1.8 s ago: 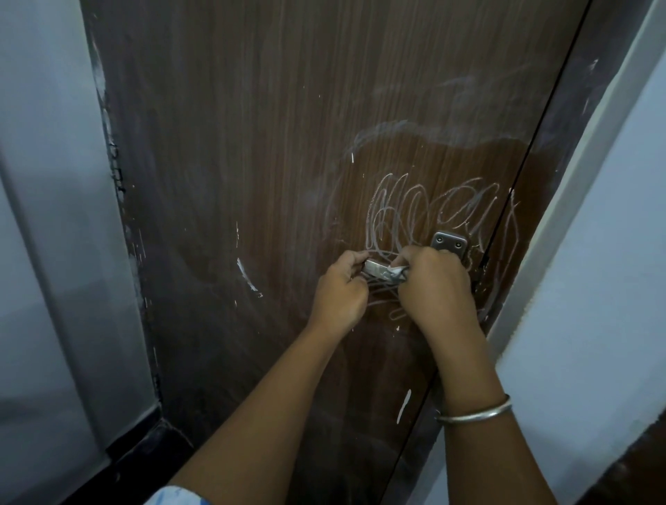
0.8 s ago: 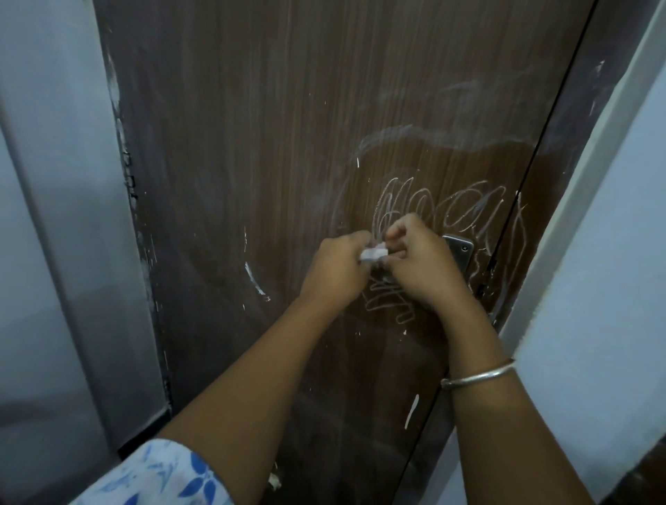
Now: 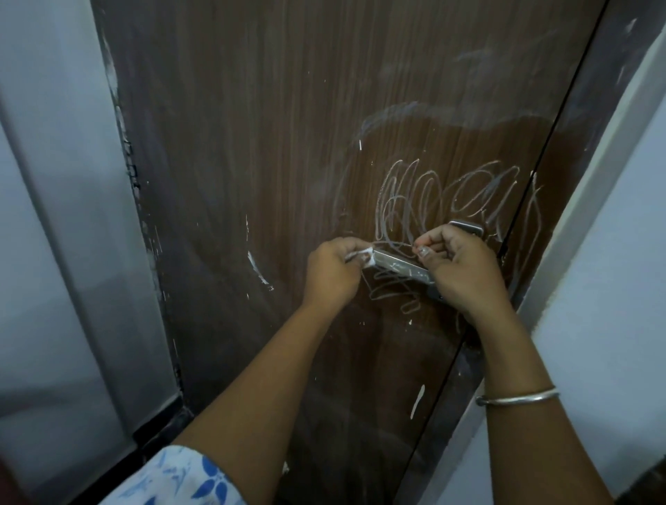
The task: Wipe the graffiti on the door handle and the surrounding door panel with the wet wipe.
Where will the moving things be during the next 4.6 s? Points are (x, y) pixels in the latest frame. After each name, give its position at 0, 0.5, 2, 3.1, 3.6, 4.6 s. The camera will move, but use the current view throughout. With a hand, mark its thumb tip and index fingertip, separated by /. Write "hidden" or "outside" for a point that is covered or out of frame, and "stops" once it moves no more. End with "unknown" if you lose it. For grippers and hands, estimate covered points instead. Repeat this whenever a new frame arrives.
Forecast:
white wet wipe: (366, 256) (370, 270) (394, 281) (456, 308) (373, 275) (375, 264)
left hand: (365, 254)/(372, 248) (368, 262)/(377, 235) (365, 271)/(375, 256) (360, 275)/(376, 259) (358, 274)/(378, 255) (365, 272)/(377, 260)
right hand: (418, 246)/(413, 247) (386, 288)/(386, 281) (394, 277)/(391, 266) (458, 309)/(464, 296) (367, 274)/(385, 278) (376, 261)/(383, 273)

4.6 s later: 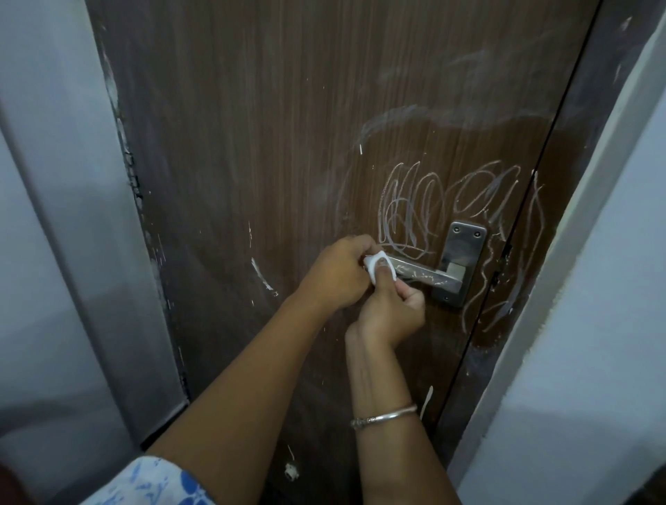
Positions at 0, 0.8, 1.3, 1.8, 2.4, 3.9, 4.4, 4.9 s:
white wet wipe: (380, 267) (394, 275) (404, 278) (415, 277) (439, 283) (453, 270) (464, 268) (436, 252)
left hand: (370, 274)/(382, 263) (367, 281)/(387, 247) (364, 284)/(391, 250) (371, 288)/(399, 249) (379, 294)/(408, 251) (398, 316)/(389, 247) (397, 312)/(391, 245) (394, 311)/(388, 242)
right hand: (380, 264)/(388, 275) (396, 273)/(404, 284) (408, 275)/(416, 286) (419, 275)/(427, 288) (443, 280)/(457, 293) (463, 278)/(450, 256) (467, 271)/(462, 250) (442, 249)/(438, 227)

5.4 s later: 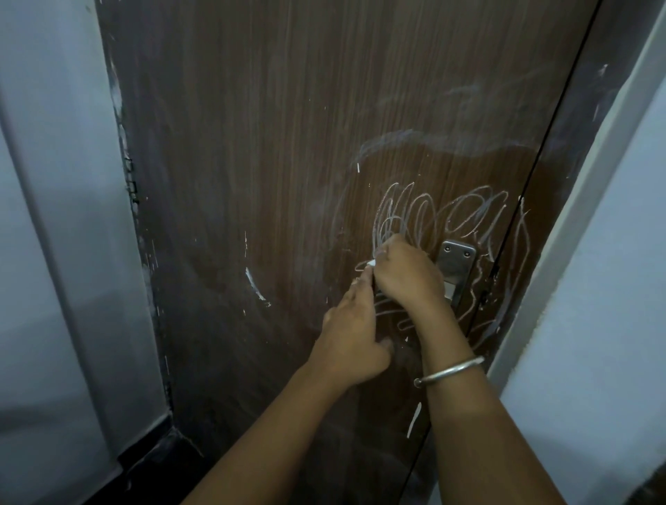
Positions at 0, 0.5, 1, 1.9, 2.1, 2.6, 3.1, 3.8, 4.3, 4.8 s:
white wet wipe: (371, 263) (377, 266) (383, 269) hidden hidden (411, 247) (374, 180) (421, 177) (457, 185) (459, 182)
left hand: (392, 340)/(373, 260) (388, 341)/(368, 259) (386, 341)/(369, 260) (395, 341)/(373, 257) (396, 340)/(373, 255) (388, 315)/(376, 251) (346, 230)/(359, 167) (356, 237)/(377, 167) (395, 223)/(411, 156) (407, 222)/(423, 158)
right hand: (378, 247)/(383, 250) (389, 264)/(394, 281) (390, 271)/(383, 267) (415, 269)/(408, 265) (413, 272)/(408, 267) (419, 258)/(419, 235) (383, 188)/(380, 193) (396, 240)/(420, 187) (401, 240)/(446, 188) (403, 241)/(450, 183)

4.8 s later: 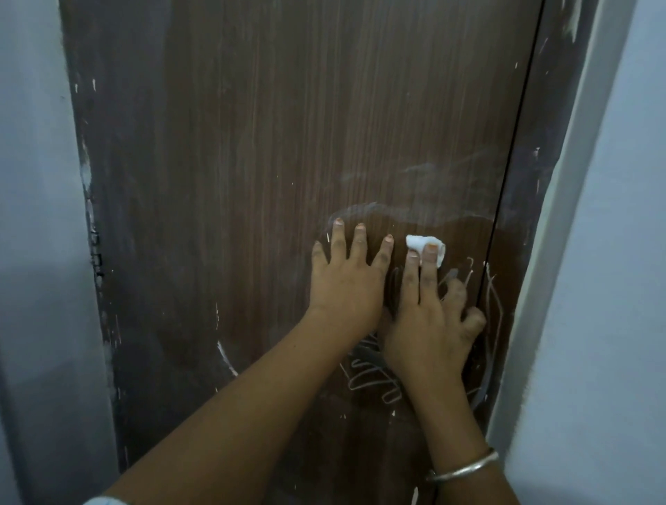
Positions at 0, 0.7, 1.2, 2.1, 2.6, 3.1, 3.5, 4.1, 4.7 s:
white wet wipe: (426, 249) (389, 237) (447, 248) (509, 272) (487, 267) (473, 268) (446, 269) (357, 259) (351, 267)
left hand: (379, 289)/(388, 228) (365, 278)/(362, 213) (377, 298)/(393, 225) (403, 304)/(418, 240) (409, 307)/(418, 240) (403, 312)/(416, 241) (345, 292)/(353, 232) (325, 295)/(344, 238) (336, 293)/(349, 229)
right hand: (378, 309)/(417, 251) (350, 307)/(380, 239) (388, 306)/(438, 249) (428, 316)/(506, 278) (405, 317)/(482, 268) (397, 319)/(467, 272) (381, 317)/(440, 272) (324, 320)/(349, 263) (314, 329)/(339, 268)

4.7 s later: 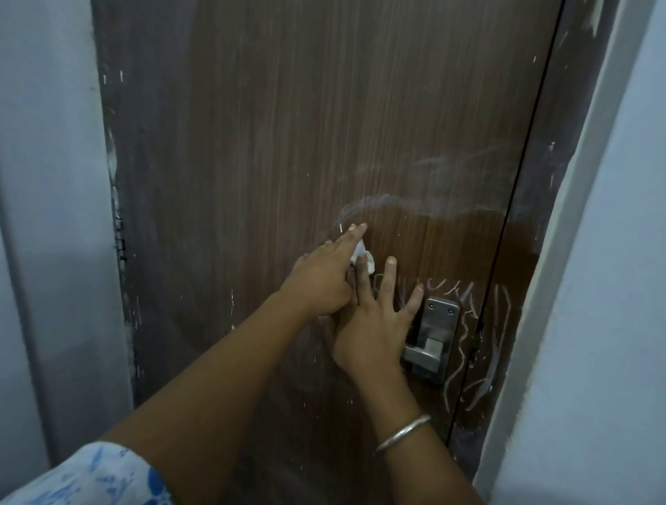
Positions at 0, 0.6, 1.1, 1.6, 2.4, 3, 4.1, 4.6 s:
white wet wipe: (362, 257) (425, 268) (481, 274) (499, 270) (513, 288) (487, 281) (446, 281) (399, 273)
left hand: (347, 281)/(362, 220) (349, 304)/(374, 226) (369, 307)/(407, 236) (367, 308)/(405, 238) (370, 314)/(402, 241) (371, 315)/(402, 242) (367, 314)/(392, 248) (360, 311)/(363, 237)
right hand: (325, 316)/(351, 258) (367, 308)/(421, 266) (409, 316)/(472, 280) (410, 302)/(489, 276) (424, 320)/(508, 294) (408, 327)/(479, 285) (384, 316)/(440, 279) (365, 315)/(396, 278)

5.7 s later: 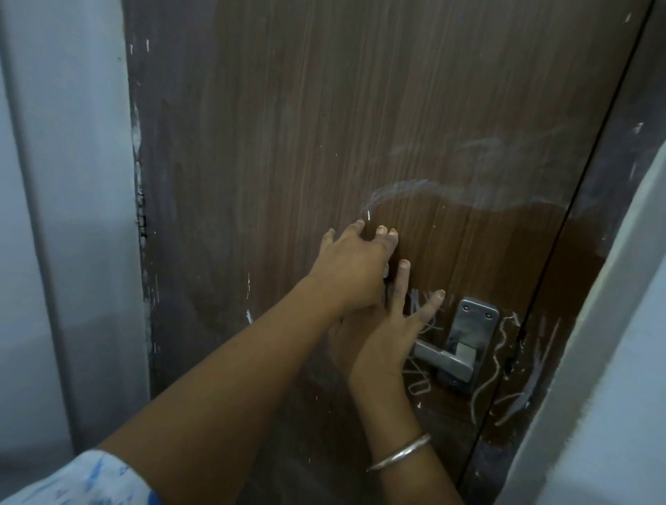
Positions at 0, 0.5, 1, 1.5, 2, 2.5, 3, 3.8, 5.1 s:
white wet wipe: hidden (398, 270) (463, 278) (511, 335) (529, 334) (514, 315) (508, 332) (505, 343) (475, 419)

